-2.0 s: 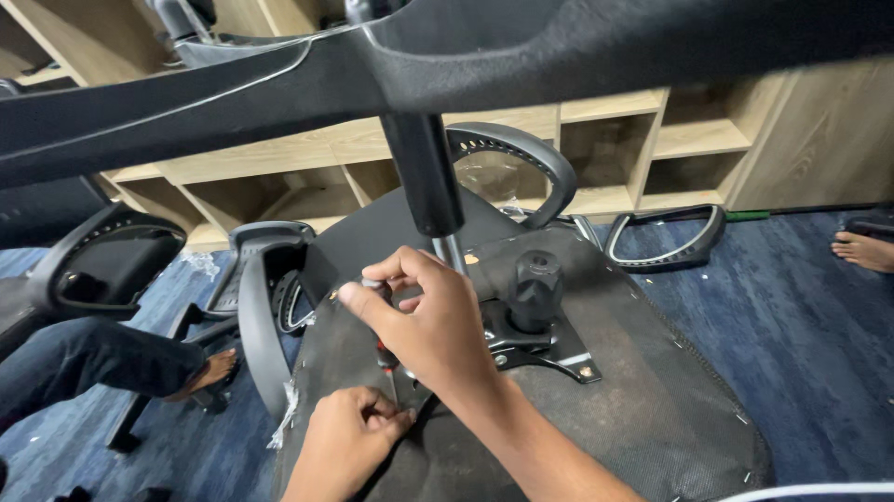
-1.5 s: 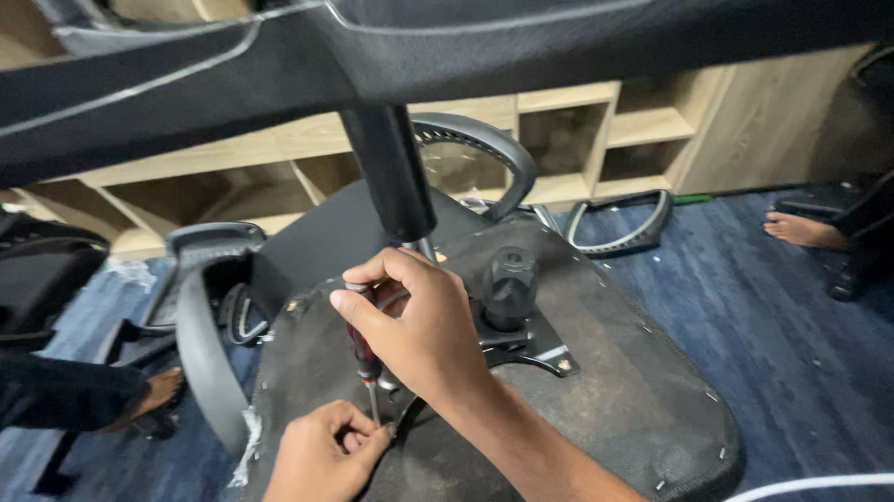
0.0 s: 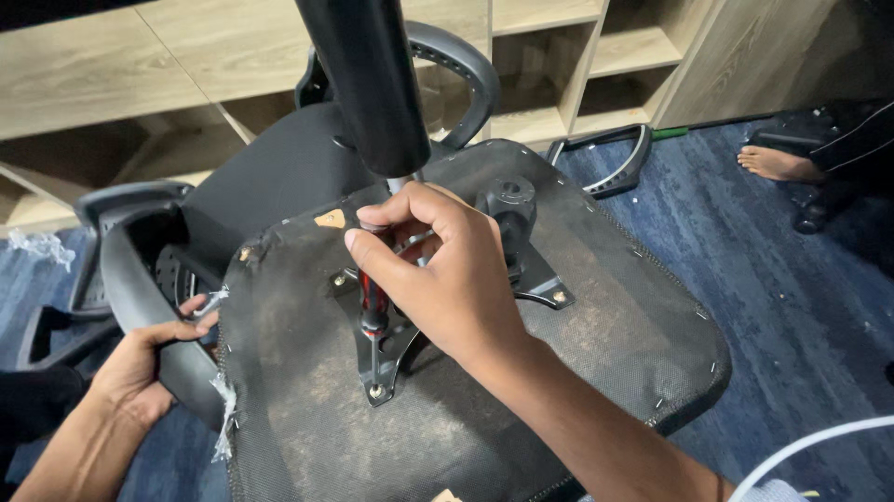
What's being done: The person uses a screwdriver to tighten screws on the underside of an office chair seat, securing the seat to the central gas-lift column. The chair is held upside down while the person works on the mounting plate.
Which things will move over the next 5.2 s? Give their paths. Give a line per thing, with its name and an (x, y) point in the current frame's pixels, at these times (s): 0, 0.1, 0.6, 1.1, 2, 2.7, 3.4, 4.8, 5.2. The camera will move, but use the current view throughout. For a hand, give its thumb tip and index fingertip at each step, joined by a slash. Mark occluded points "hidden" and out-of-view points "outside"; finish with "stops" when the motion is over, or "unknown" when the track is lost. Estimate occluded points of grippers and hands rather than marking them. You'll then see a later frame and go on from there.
red and black screwdriver: (374, 304) (372, 301) (378, 298) (380, 305) (377, 307) (379, 298) (371, 324) (357, 331) (358, 332)
small metal screw: (376, 392) (376, 392) (376, 392) (376, 392) (376, 392) (382, 374) (376, 389) (368, 389) (370, 385)
left hand: (196, 332)/(205, 302) (197, 327)/(205, 299) (194, 303)/(196, 286) (226, 285)/(252, 270) (6, 411)/outside (394, 376)/(382, 352) (379, 394)/(372, 368) (376, 387)/(369, 374) (376, 384)/(374, 367)
right hand: (354, 241)/(366, 230) (351, 235)/(366, 224) (359, 225)/(367, 216) (368, 232)/(378, 223) (365, 232)/(370, 215) (359, 249)/(367, 222) (346, 273)/(351, 245) (327, 279)/(340, 252) (325, 281)/(339, 258)

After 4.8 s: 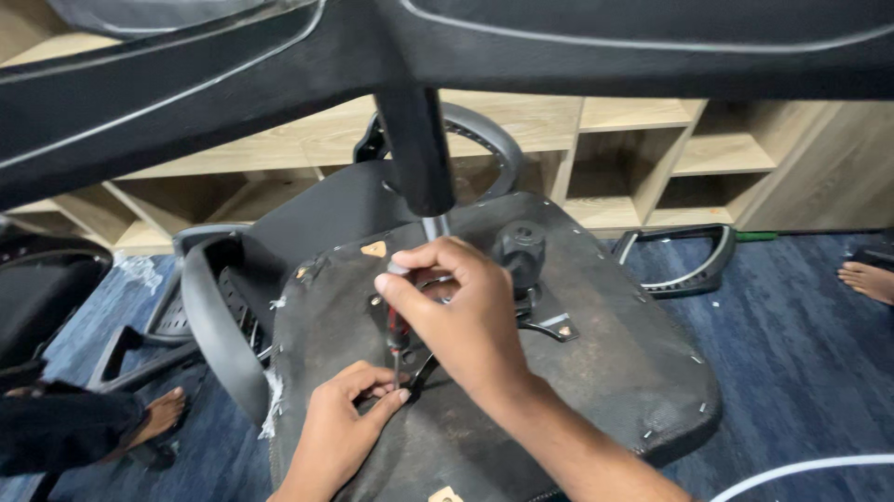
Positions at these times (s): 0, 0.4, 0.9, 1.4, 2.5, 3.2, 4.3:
red and black screwdriver: (397, 328) (397, 328) (398, 324) (409, 322) (386, 299) (391, 334) (391, 317)
right hand: (382, 283)/(396, 265) (380, 284)/(393, 270) (379, 280)/(392, 265) (395, 280)/(406, 266) (349, 302)/(358, 276) (364, 279)/(382, 270) (375, 266)/(380, 255)

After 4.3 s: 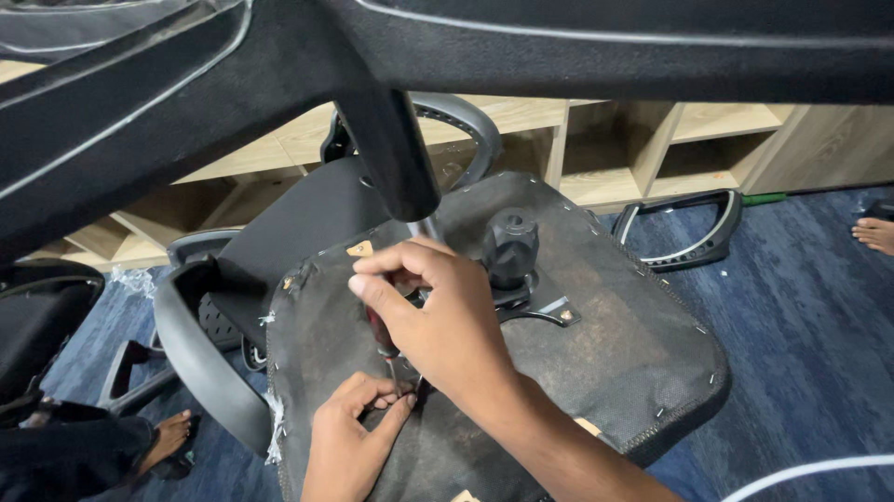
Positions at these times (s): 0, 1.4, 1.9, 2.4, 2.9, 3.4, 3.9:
red and black screwdriver: (381, 336) (399, 340) (400, 338) (393, 345) stops
right hand: (359, 285)/(363, 272) (375, 287)/(387, 273) (378, 284)/(393, 275) (360, 295)/(383, 289) (369, 290)/(390, 280) (370, 297)/(375, 288) (369, 294)/(376, 283)

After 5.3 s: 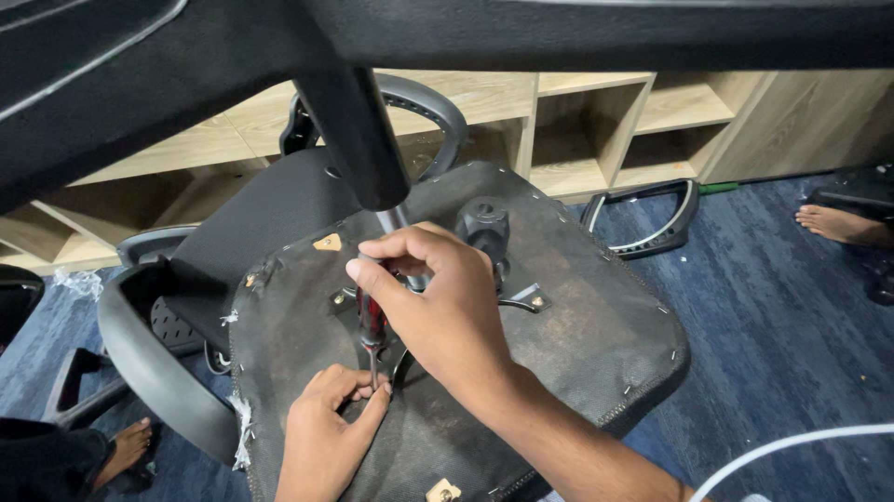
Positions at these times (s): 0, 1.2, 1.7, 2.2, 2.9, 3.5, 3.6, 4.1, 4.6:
red and black screwdriver: (372, 321) (370, 330) (367, 338) (363, 335) (365, 342) (368, 334) (366, 324) (355, 335) (360, 325)
left hand: (385, 392)/(379, 381) (383, 393)/(377, 382) (381, 390)/(376, 381) (381, 388)/(375, 380) (384, 391)/(374, 386) (383, 392)/(378, 383) (382, 392)/(378, 382) (386, 391)/(367, 395) (382, 392)/(377, 383)
right hand: (355, 269)/(365, 253) (356, 271)/(357, 254) (344, 278)/(353, 259) (343, 276)/(344, 255) (329, 281)/(352, 265) (345, 276)/(354, 267) (343, 264)/(352, 230) (324, 277)/(334, 240) (334, 267)/(340, 253)

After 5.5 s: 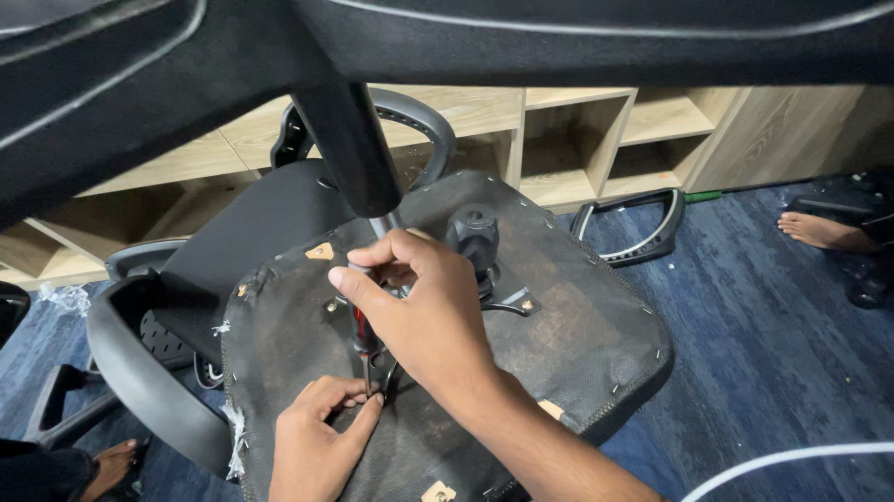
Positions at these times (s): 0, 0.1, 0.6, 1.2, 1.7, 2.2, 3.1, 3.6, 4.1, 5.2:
red and black screwdriver: (363, 330) (367, 331) (370, 305) (380, 310) (373, 308) (365, 300) (357, 311) (372, 312) stops
right hand: (335, 279)/(353, 269) (344, 279)/(359, 262) (329, 293)/(356, 273) (344, 287)/(349, 271) (327, 296)/(335, 272) (331, 293)/(348, 282) (313, 303)/(332, 283) (339, 293)/(338, 275) (321, 291)/(327, 274) (333, 295)/(339, 281)

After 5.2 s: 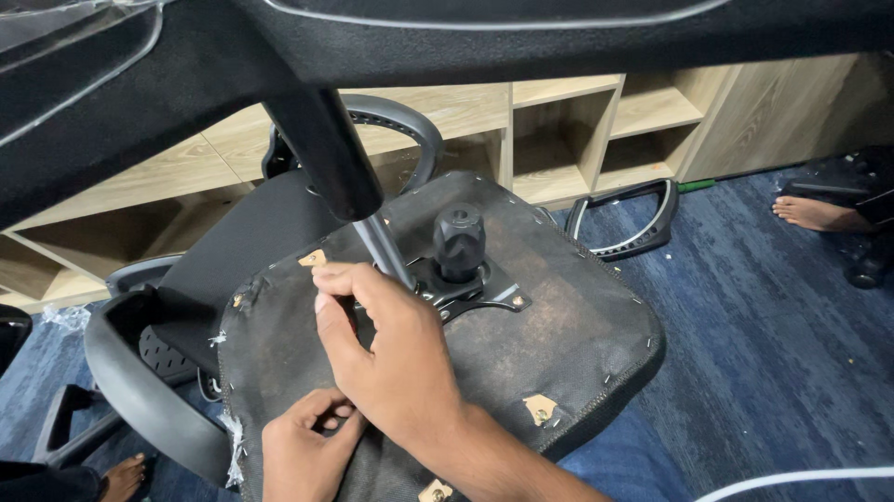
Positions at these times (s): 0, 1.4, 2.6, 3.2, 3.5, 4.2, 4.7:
right hand: (319, 303)/(326, 289) (312, 317)/(337, 302) (333, 287)/(341, 271) (329, 298)/(345, 282) (325, 300)/(332, 280) (302, 309)/(326, 298) (312, 302)/(335, 291)

